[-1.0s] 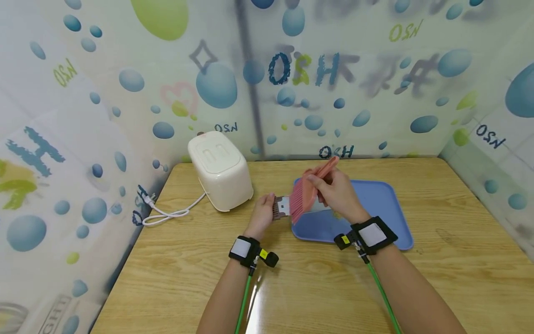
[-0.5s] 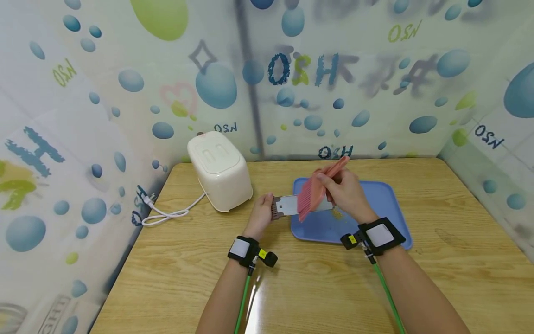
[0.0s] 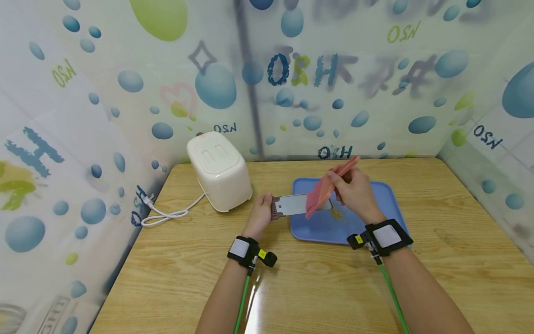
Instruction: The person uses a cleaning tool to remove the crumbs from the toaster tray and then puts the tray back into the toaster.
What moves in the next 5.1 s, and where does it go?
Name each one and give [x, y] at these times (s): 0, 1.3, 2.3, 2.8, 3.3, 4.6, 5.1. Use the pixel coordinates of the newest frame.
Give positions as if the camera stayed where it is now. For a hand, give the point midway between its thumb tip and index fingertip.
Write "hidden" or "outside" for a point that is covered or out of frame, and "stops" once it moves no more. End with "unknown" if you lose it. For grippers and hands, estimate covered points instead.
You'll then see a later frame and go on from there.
pink hand brush: [325, 187] [335, 190] [340, 191] [342, 190] [340, 185] [304, 190] [316, 188]
metal toaster crumb tray: [298, 204] [300, 203] [300, 202] [298, 201] [299, 201] [280, 207] [289, 206]
right hand: [335, 173] [350, 171] [355, 173] [359, 172] [359, 166] [314, 175] [328, 173]

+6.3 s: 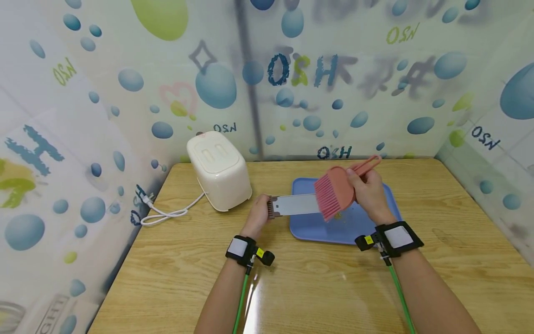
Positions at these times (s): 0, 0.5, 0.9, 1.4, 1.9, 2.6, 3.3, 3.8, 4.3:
pink hand brush: [340, 187] [348, 186] [352, 185] [330, 173] [300, 184] [300, 190] [304, 191] [309, 191] [314, 192]
metal toaster crumb tray: [299, 204] [300, 204] [300, 204] [300, 206] [278, 208] [276, 208] [278, 206] [282, 206] [285, 206]
right hand: [354, 169] [362, 169] [368, 168] [344, 155] [309, 169] [311, 174] [316, 176] [321, 175] [327, 175]

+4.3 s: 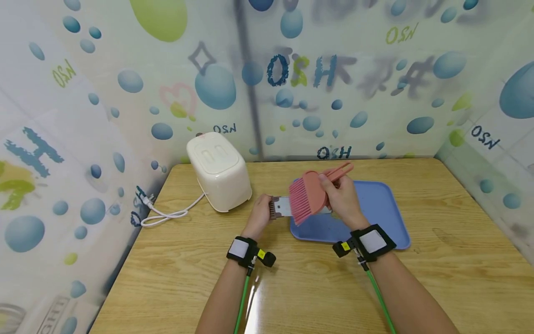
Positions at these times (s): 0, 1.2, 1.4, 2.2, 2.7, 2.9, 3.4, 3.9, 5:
pink hand brush: [314, 192] [333, 189] [336, 189] [350, 188] [353, 188] [357, 188] [354, 182] [314, 179] [306, 189]
metal toaster crumb tray: [285, 206] [299, 205] [300, 205] [300, 205] [300, 205] [301, 205] [299, 205] [298, 207] [279, 206]
right hand: [326, 175] [347, 172] [351, 172] [365, 172] [370, 171] [374, 171] [370, 164] [326, 163] [317, 175]

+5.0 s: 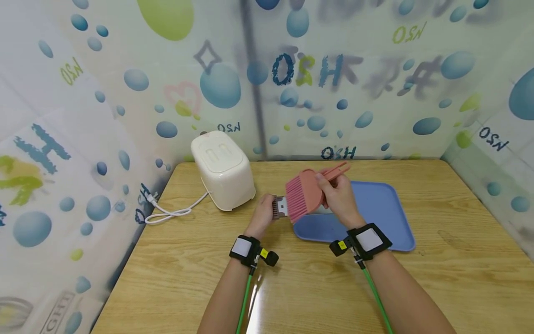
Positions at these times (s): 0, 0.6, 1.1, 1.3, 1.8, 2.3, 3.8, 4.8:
pink hand brush: [310, 189] [323, 191] [334, 190] [337, 190] [348, 190] [357, 190] [333, 253] [334, 268]
metal toaster crumb tray: [283, 206] [290, 206] [300, 206] [302, 206] [303, 205] [303, 205] [297, 198] [297, 197]
right hand: [322, 175] [336, 176] [349, 175] [353, 174] [363, 174] [374, 175] [342, 238] [354, 257]

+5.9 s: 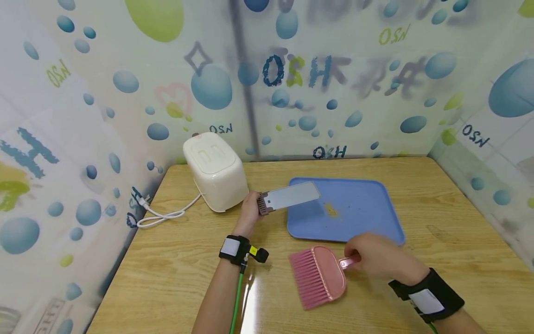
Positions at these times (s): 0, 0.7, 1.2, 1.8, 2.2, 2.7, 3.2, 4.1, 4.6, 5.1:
metal toaster crumb tray: [290, 197] [291, 194] [297, 189] [298, 179] [289, 178] [274, 195] [262, 216] [247, 219] [242, 216] [239, 213]
left hand: [268, 194] [270, 196] [277, 196] [286, 195] [287, 199] [278, 224] [274, 246] [259, 248] [250, 241] [244, 233]
right hand: [352, 266] [341, 254] [317, 210] [301, 201] [304, 196] [295, 210] [288, 225] [273, 228] [264, 223] [259, 215]

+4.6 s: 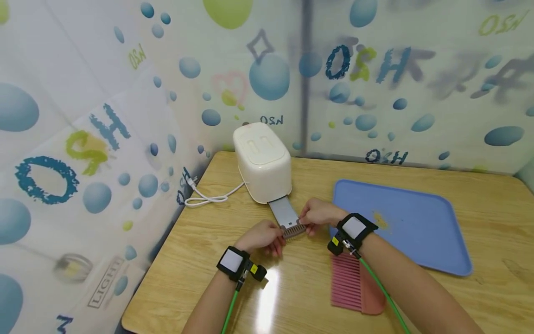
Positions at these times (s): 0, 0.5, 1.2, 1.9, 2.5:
metal toaster crumb tray: [285, 212] [281, 209] [279, 204] stops
left hand: [291, 239] [285, 230] [281, 219] [272, 209] [264, 191]
right hand: [306, 224] [302, 215] [296, 203] [295, 198] [294, 188]

